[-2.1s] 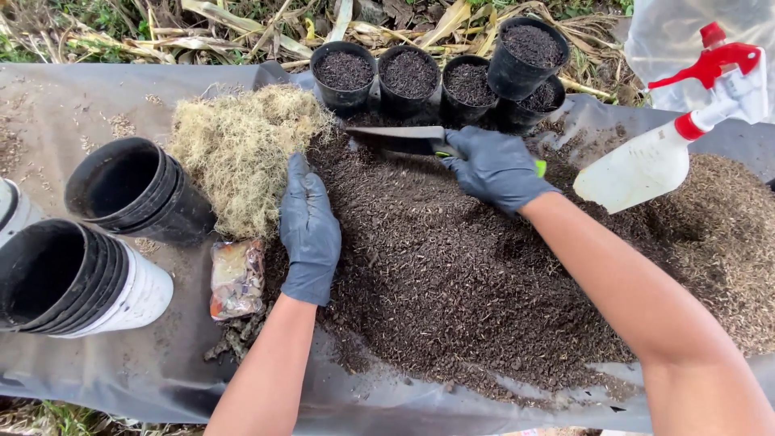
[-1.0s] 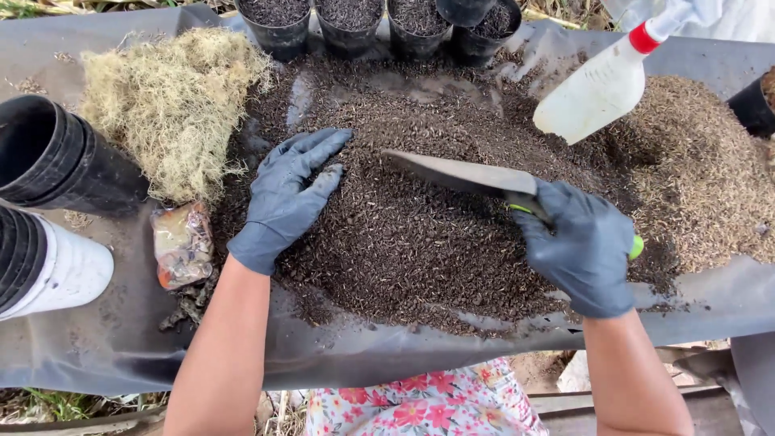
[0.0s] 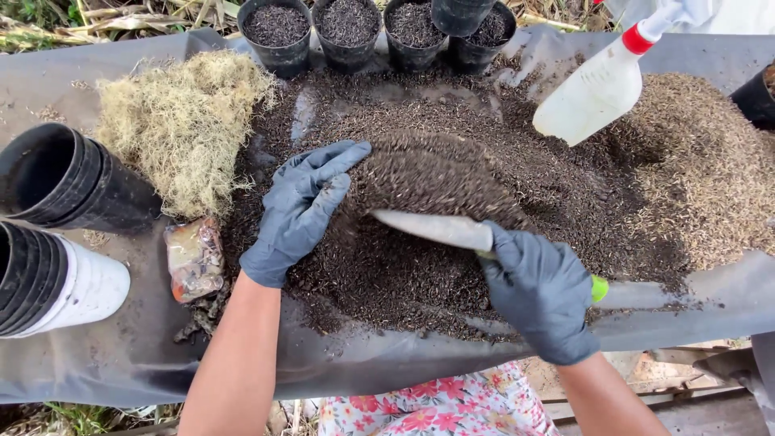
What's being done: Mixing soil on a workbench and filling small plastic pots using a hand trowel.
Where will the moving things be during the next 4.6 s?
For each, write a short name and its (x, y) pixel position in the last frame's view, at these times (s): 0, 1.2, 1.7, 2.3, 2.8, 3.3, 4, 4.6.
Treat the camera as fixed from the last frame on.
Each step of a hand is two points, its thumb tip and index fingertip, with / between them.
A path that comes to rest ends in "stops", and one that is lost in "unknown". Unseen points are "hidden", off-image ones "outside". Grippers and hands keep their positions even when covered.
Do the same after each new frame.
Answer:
hand trowel with green and grey handle: (470, 235) (429, 284) (541, 319) (514, 251) (492, 304) (476, 219) (562, 181) (513, 113)
left hand: (325, 175)/(334, 134) (284, 150)/(309, 133) (288, 153)/(314, 138) (283, 153)/(316, 140) (260, 149)/(288, 130) (292, 165)/(301, 125) (365, 195)/(295, 153) (326, 127)/(311, 102)
right hand: (492, 251)/(496, 231) (464, 288)/(447, 262) (567, 324)/(560, 300) (550, 248)/(531, 234) (514, 313)/(511, 292) (500, 240)/(505, 226) (568, 215)/(571, 221) (522, 136)/(540, 131)

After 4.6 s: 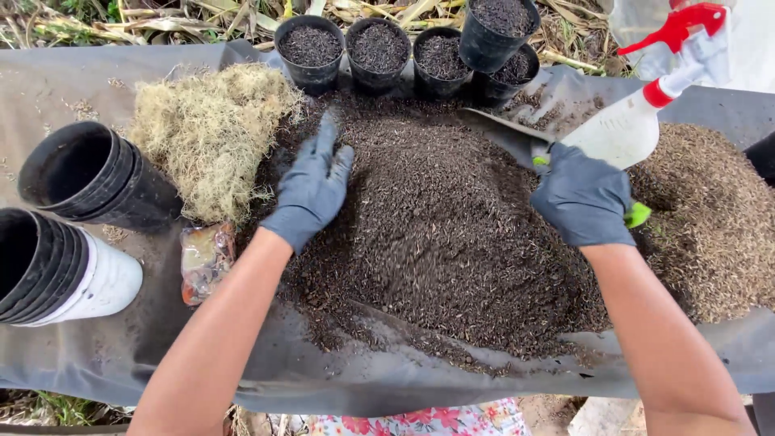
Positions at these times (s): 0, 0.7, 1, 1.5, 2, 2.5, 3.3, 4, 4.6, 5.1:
hand trowel with green and grey handle: (533, 147) (515, 145) (488, 225) (664, 268) (607, 260) (591, 215) (541, 313) (485, 378) (558, 167) (487, 137)
left hand: (351, 143)/(338, 118) (348, 117)/(370, 110) (398, 179)/(406, 142) (399, 202)/(376, 131) (358, 154)/(342, 114) (332, 146)/(341, 119) (327, 147)/(346, 135) (321, 144)/(342, 135) (330, 123)/(340, 114) (394, 114)/(397, 106)
right hand: (540, 170)/(557, 166) (535, 149)/(549, 152) (534, 224)/(500, 195) (663, 295)/(681, 280) (612, 276)/(583, 307) (599, 232)/(620, 220) (568, 303)/(555, 281) (523, 380)/(497, 348) (572, 190)/(583, 201) (499, 180)/(498, 171)

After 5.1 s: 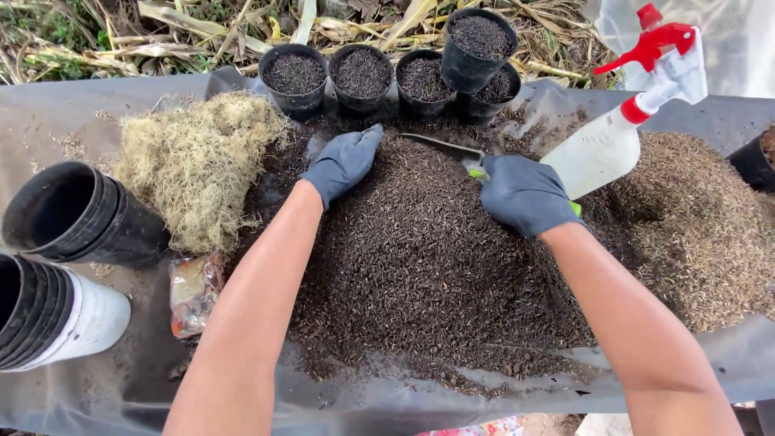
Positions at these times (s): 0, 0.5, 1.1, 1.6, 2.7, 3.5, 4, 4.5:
hand trowel with green and grey handle: (470, 159) (520, 174) (535, 242) (511, 157) (514, 176) (562, 227) (540, 246) (538, 246)
small black plastic pot: (10, 303) (10, 303) (10, 303) (10, 303) (10, 303) (10, 303) outside outside
left hand: (380, 139)/(383, 129) (318, 150)/(362, 149) (373, 230)/(372, 172) (337, 194)/(323, 148) (340, 187)/(340, 165) (337, 256)/(348, 208) (56, 238)/(63, 237) (46, 242)/outside
right hand: (484, 201)/(483, 191) (542, 185)/(563, 190) (595, 251)/(553, 222) (552, 172)/(535, 159) (535, 205)/(536, 191) (624, 245)/(585, 227) (580, 275)/(564, 254) (563, 280)/(557, 245)

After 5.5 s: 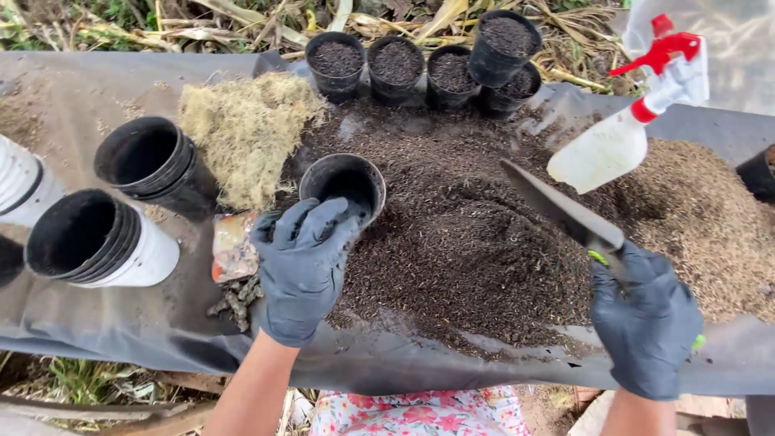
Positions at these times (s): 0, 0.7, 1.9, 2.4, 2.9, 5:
hand trowel with green and grey handle: (593, 231) (603, 233) (559, 226) (546, 159) (435, 159) (476, 138)
small black plastic pot: (343, 194) (368, 199) (390, 198) (394, 194) (390, 197) (397, 198)
left hand: (346, 227)/(353, 220) (396, 231)/(330, 161) (415, 229)/(359, 167) (416, 229)/(361, 164) (419, 223)/(370, 160) (415, 227)/(386, 160)
right hand: (600, 255)/(608, 246) (603, 232)/(608, 246) (594, 226)/(588, 225) (598, 162)/(599, 152) (538, 180)/(508, 150) (597, 191)/(553, 137)

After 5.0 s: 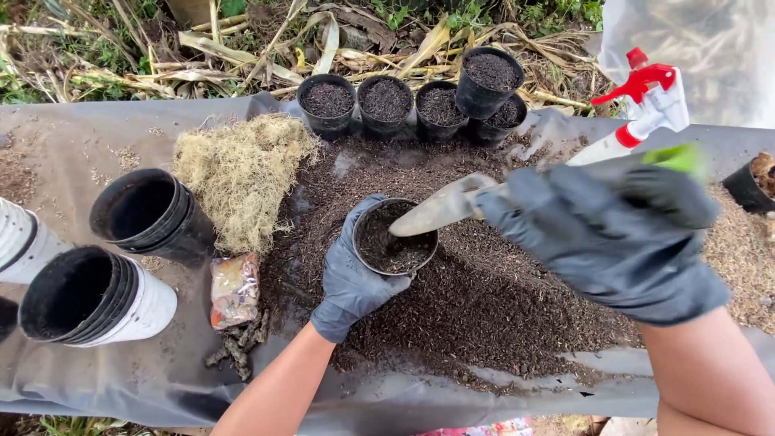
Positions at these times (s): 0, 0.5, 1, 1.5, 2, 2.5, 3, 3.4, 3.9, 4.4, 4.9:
hand trowel with green and grey handle: (475, 199) (554, 205) (517, 236) (520, 242) (518, 242) (519, 242) (520, 245) (523, 233) stops
small black plastic pot: (396, 237) (401, 224) (405, 228) (405, 228) (405, 228) (405, 228) (405, 228) (405, 228) (392, 222) (384, 225) (394, 224)
small tuft of pale dry moss: hidden hidden hidden hidden (212, 100) (336, 159) (412, 231) (406, 234) (395, 235) (385, 235) (399, 233)
left hand: (415, 264)/(383, 199) (427, 253)/(372, 195) (344, 234)/(309, 176) (205, 155)/(202, 169) (203, 108)/(179, 109) (326, 169)/(317, 150) (390, 222)/(387, 212) (387, 245)/(362, 170) (424, 269)/(371, 171) (418, 259)/(384, 186) (412, 259)/(381, 187)
right hand: (594, 233)/(547, 183) (587, 220)/(612, 193) (545, 264)/(548, 236) (543, 265)/(547, 233) (539, 262)/(546, 233) (541, 261)/(545, 234) (540, 263)/(547, 239) (552, 253)/(553, 224) (388, 225)/(404, 237) (389, 218)/(392, 227) (418, 215)/(414, 223)

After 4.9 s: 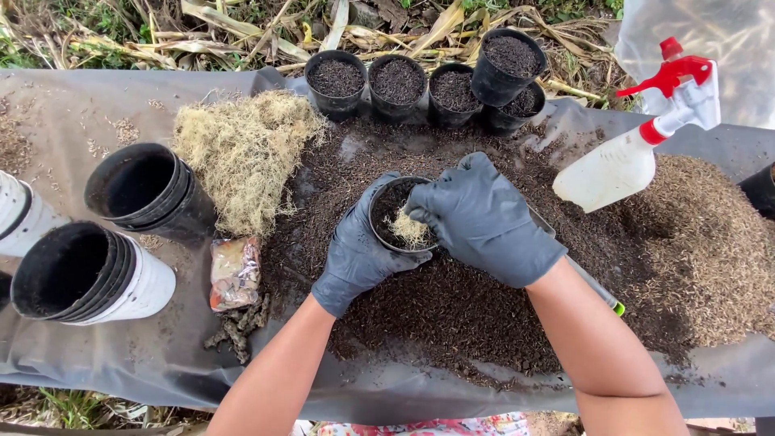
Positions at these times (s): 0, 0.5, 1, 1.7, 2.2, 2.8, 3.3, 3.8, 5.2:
hand trowel with green and grey handle: (547, 230) (547, 230) (536, 242) (495, 167) (488, 172) (542, 352) (507, 299) (546, 360) (580, 201)
small black plastic pot: (403, 216) (410, 216) (363, 200) (304, 183) (299, 180) (325, 187) (335, 189) (348, 197) (316, 190)
small tuft of pale dry moss: (409, 226) (408, 223) (369, 207) (309, 192) (306, 190) (333, 197) (343, 199) (355, 205) (322, 196)
left hand: (420, 253)/(391, 177) (423, 260)/(393, 178) (398, 229)/(344, 165) (343, 208)/(259, 162) (344, 199)/(269, 160) (370, 210)/(296, 165) (378, 215)/(304, 165) (387, 222)/(316, 169) (359, 207)/(277, 167)
right hand: (430, 209)/(425, 217) (474, 226)/(469, 223) (567, 269)/(568, 277) (509, 190)/(508, 178) (516, 203)/(517, 175) (570, 358)/(567, 341) (547, 290)/(523, 279) (586, 361)/(582, 348) (599, 220)/(603, 213)

